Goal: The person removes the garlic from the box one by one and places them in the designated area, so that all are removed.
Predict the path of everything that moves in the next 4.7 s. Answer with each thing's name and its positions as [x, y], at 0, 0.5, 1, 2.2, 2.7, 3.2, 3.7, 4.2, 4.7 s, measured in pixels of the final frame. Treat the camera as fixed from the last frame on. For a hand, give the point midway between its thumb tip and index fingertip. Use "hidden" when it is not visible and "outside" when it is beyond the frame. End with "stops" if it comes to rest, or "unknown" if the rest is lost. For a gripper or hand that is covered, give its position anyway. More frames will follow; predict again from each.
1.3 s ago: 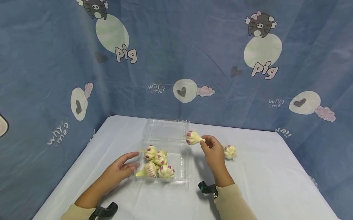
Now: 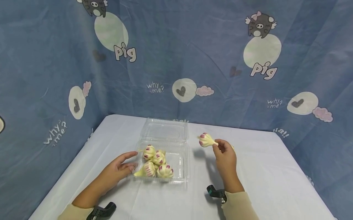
white garlic bulb with purple streaks: [206, 140] [212, 140] [217, 141] [234, 143] [239, 144] [242, 145] [244, 148] [242, 151] [242, 153]
right hand: [206, 142] [212, 143] [217, 145] [234, 148] [238, 149] [242, 150] [243, 153] [242, 155] [241, 156]

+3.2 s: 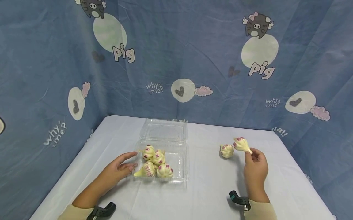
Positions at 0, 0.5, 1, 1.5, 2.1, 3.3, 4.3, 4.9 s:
white garlic bulb with purple streaks: [241, 144] [242, 147] [241, 150] stops
right hand: [240, 149] [242, 152] [241, 154] [240, 156] [241, 156] [242, 154] [213, 151] [194, 157]

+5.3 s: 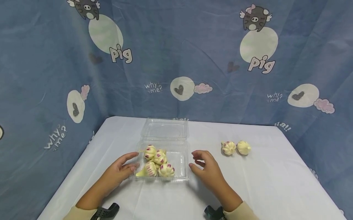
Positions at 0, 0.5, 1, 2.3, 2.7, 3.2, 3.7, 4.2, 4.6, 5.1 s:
right hand: [183, 159] [169, 160] [161, 160] [157, 164] [155, 166] [156, 167] [157, 166] [158, 164] [159, 162] [159, 161]

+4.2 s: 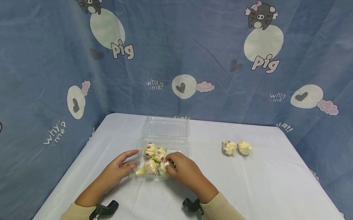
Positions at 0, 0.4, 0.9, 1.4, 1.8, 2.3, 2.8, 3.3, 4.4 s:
white garlic bulb with purple streaks: [165, 167] [165, 167] [166, 166] [167, 164] [168, 159] [172, 153] [179, 148] [187, 145] [207, 148]
right hand: [159, 162] [159, 161] [160, 160] [161, 157] [163, 154] [168, 148] [175, 144] [183, 141] [203, 146]

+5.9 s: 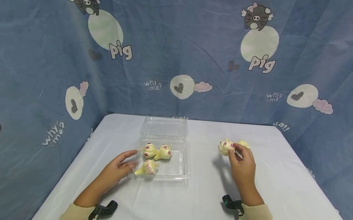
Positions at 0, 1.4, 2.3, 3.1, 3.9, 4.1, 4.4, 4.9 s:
white garlic bulb with purple streaks: [226, 147] [243, 148] [251, 148] [257, 149] [256, 153] stops
right hand: [224, 147] [242, 146] [249, 146] [255, 147] [255, 150] stops

